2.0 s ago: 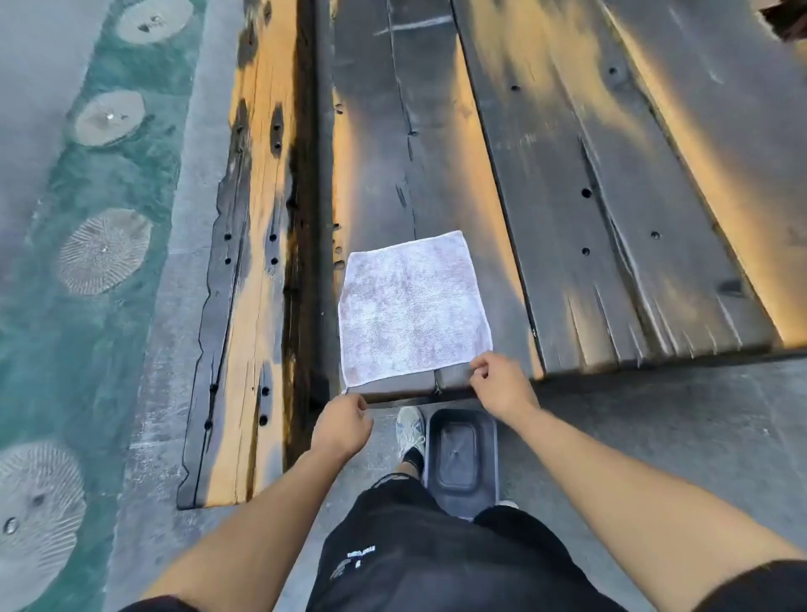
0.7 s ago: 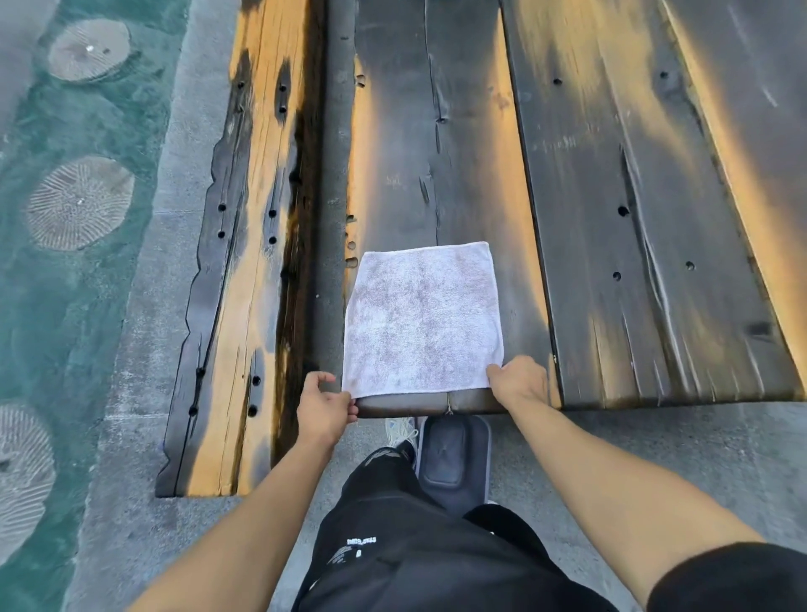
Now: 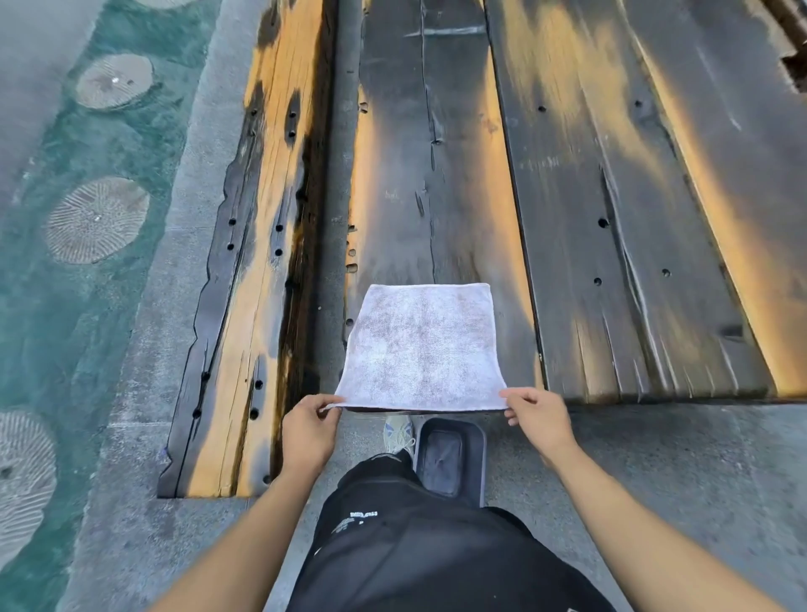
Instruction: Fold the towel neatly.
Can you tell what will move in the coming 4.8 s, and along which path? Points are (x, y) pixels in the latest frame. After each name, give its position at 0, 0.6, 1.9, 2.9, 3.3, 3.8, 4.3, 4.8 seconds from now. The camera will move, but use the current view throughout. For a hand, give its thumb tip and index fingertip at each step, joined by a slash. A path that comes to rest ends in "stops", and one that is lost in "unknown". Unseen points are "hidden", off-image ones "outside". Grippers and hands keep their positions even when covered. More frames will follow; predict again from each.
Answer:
pale lavender towel: (424, 350) (423, 322) (418, 315) (420, 316) (436, 343) (443, 352) (446, 343) (471, 359)
left hand: (337, 407)/(344, 401) (347, 312)/(350, 314) (364, 350)/(365, 346) (349, 337)/(348, 339) (347, 314)/(351, 326) (412, 341)/(413, 338) (447, 345)/(440, 339) (453, 331)/(455, 327)
right hand: (514, 401)/(501, 394) (498, 316)/(495, 318) (486, 343)/(483, 334) (502, 342)/(496, 342) (524, 338)/(519, 333) (472, 345)/(469, 341) (456, 347)/(440, 339) (490, 364)/(489, 340)

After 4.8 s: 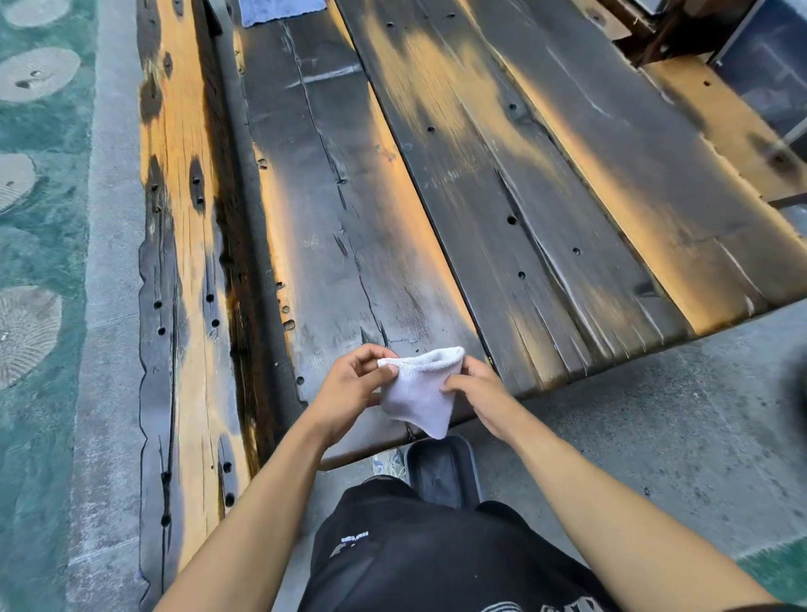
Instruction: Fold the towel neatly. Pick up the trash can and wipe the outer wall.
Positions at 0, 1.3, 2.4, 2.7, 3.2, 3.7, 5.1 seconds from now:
pale lavender towel: (420, 389) (457, 406) (545, 522) (527, 515) (544, 546) (530, 531) (467, 513)
gray plastic trash can: (443, 471) (443, 471) (443, 471) (443, 471) (443, 471) (447, 492) (454, 518)
left hand: (394, 368)/(395, 365) (457, 390)/(450, 376) (468, 443)/(456, 398) (472, 466)/(469, 427) (485, 550)/(480, 549) (489, 533)/(479, 527) (442, 520)/(442, 519)
right hand: (440, 387)/(434, 364) (462, 407)/(453, 394) (551, 513)/(539, 514) (531, 511)/(526, 509) (550, 534)/(544, 537) (531, 522)/(524, 518) (455, 528)/(450, 509)

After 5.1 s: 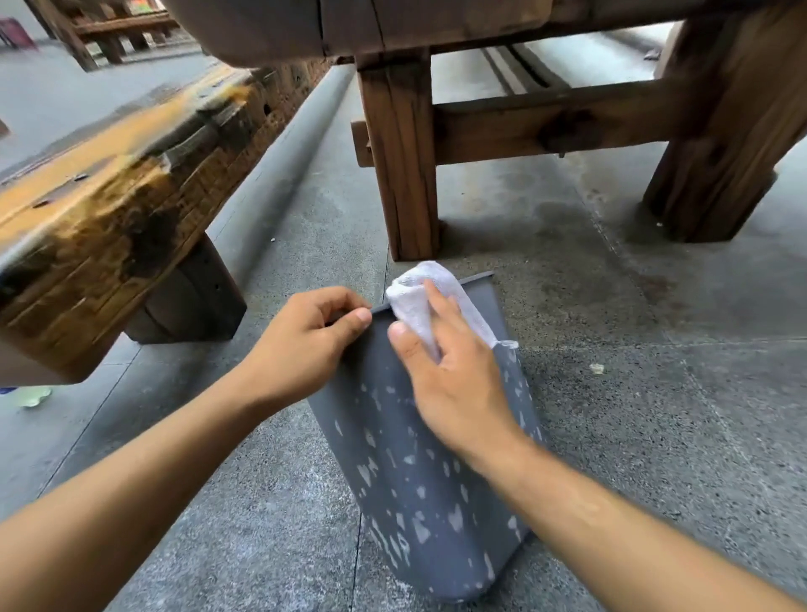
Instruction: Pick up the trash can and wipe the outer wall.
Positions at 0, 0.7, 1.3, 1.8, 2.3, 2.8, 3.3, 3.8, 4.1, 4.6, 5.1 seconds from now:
pale lavender towel: (439, 309) (450, 356) (519, 454) (535, 503) (611, 472) (523, 373) (433, 340) (459, 391) (484, 441) (541, 477) (491, 423)
gray plastic trash can: (422, 435) (425, 439) (411, 426) (408, 429) (407, 436) (396, 449) (397, 455) (393, 452) (380, 444) (350, 436) (412, 370)
left hand: (369, 313)/(373, 327) (369, 305)/(343, 342) (358, 321)/(349, 339) (343, 323)/(324, 341) (370, 321)/(343, 352) (386, 321)/(377, 339) (389, 315)/(372, 340) (389, 309)/(364, 340) (379, 307)/(353, 337) (330, 320)/(305, 348) (342, 335)/(328, 366)
right hand: (394, 328)/(399, 294) (411, 395)/(432, 335) (482, 491)/(503, 437) (517, 486)/(546, 460) (625, 438)/(590, 432) (517, 358)/(508, 334) (460, 357)/(419, 341) (493, 416)/(446, 400) (515, 457)/(473, 443) (548, 469)/(529, 448) (512, 423)/(484, 397)

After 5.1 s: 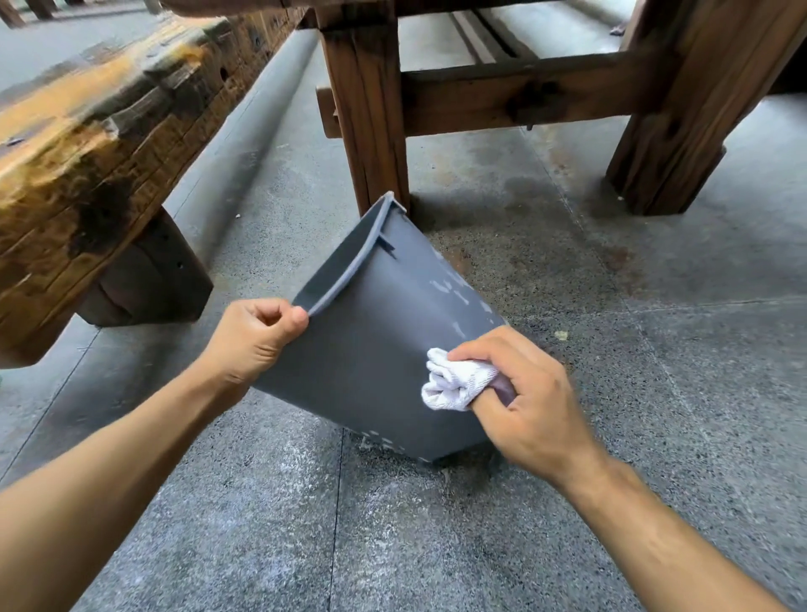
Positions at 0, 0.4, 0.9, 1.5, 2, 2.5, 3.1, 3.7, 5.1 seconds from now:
pale lavender towel: (460, 381) (420, 407) (382, 342) (323, 331) (349, 350) (488, 388) (397, 294) (311, 318) (480, 337)
gray plastic trash can: (385, 338) (369, 353) (372, 362) (362, 357) (358, 360) (346, 373) (351, 396) (373, 395) (367, 400)
left hand: (312, 300)/(300, 334) (298, 236)/(348, 279) (317, 245)/(340, 285) (269, 346)/(277, 272) (275, 360)/(288, 300) (277, 363)/(272, 307) (268, 291)/(264, 326) (279, 271)/(286, 333) (266, 280)/(265, 343)
right hand: (480, 380)/(453, 356) (436, 405)/(415, 385) (359, 305)/(380, 288) (319, 325)/(335, 299) (350, 345)/(364, 323) (491, 361)/(503, 347) (385, 294)/(381, 259) (298, 303)/(303, 297) (478, 308)/(479, 306)

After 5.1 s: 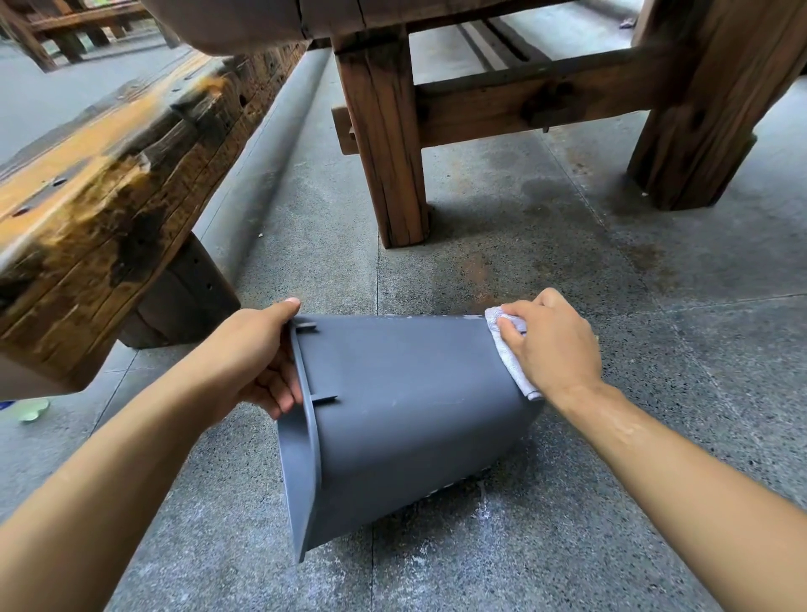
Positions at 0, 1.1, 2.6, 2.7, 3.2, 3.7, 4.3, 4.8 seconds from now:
pale lavender towel: (511, 347) (472, 338) (501, 363) (518, 363) (554, 386) (498, 373) (367, 377) (420, 404)
gray plastic trash can: (401, 416) (397, 419) (412, 411) (413, 411) (422, 424) (411, 425) (420, 410) (422, 411)
left hand: (298, 302)/(300, 363) (298, 321)/(306, 335) (322, 338)/(325, 350) (321, 339)/(325, 349) (318, 362)/(325, 368) (323, 400)/(312, 340) (362, 428)/(353, 353) (355, 445)/(330, 336)
right hand: (507, 318)/(507, 315) (461, 310)/(465, 288) (490, 327)/(495, 319) (504, 329)/(510, 318) (545, 353)/(548, 341) (481, 337)/(483, 320) (350, 373)/(355, 365) (410, 401)/(413, 390)

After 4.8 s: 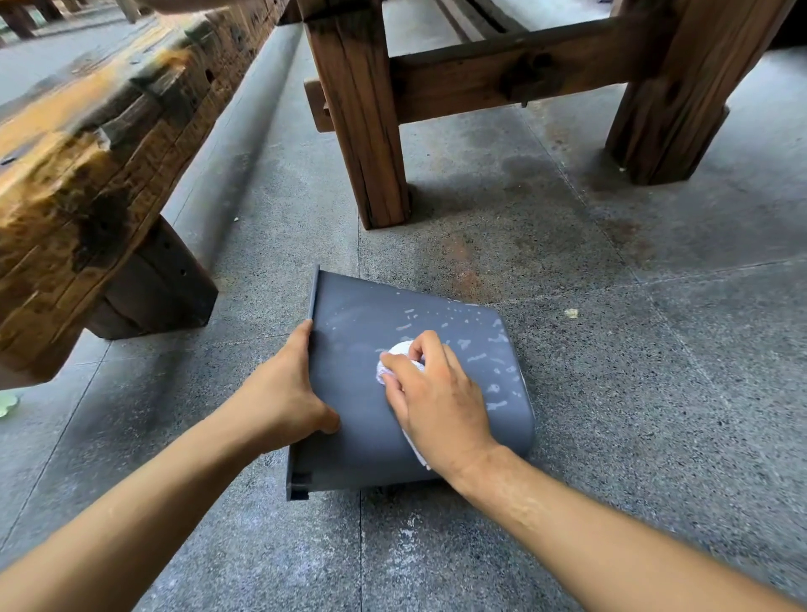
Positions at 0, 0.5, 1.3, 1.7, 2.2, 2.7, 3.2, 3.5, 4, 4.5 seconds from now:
pale lavender towel: (401, 379) (503, 391) (474, 366) (345, 395) (383, 360) (440, 348) (499, 356) (514, 363) (517, 366) (379, 371)
gray plastic trash can: (403, 385) (402, 383) (406, 396) (414, 395) (412, 409) (408, 410) (415, 411) (419, 409) (420, 426) (436, 435)
left hand: (337, 421)/(308, 314) (340, 376)/(314, 319) (308, 321)/(318, 372) (318, 314)/(325, 373) (319, 329)/(322, 415) (322, 331)/(320, 413) (317, 336)/(317, 400) (307, 325)/(317, 361) (291, 299)/(328, 331) (333, 306)/(347, 318)
right hand: (391, 375)/(394, 365) (493, 373)/(495, 361) (456, 341)/(464, 319) (333, 391)/(333, 369) (375, 352)/(383, 338) (430, 332)/(440, 324) (495, 337)/(504, 335) (510, 346)/(519, 343) (499, 342)/(505, 331) (374, 364)/(377, 348)

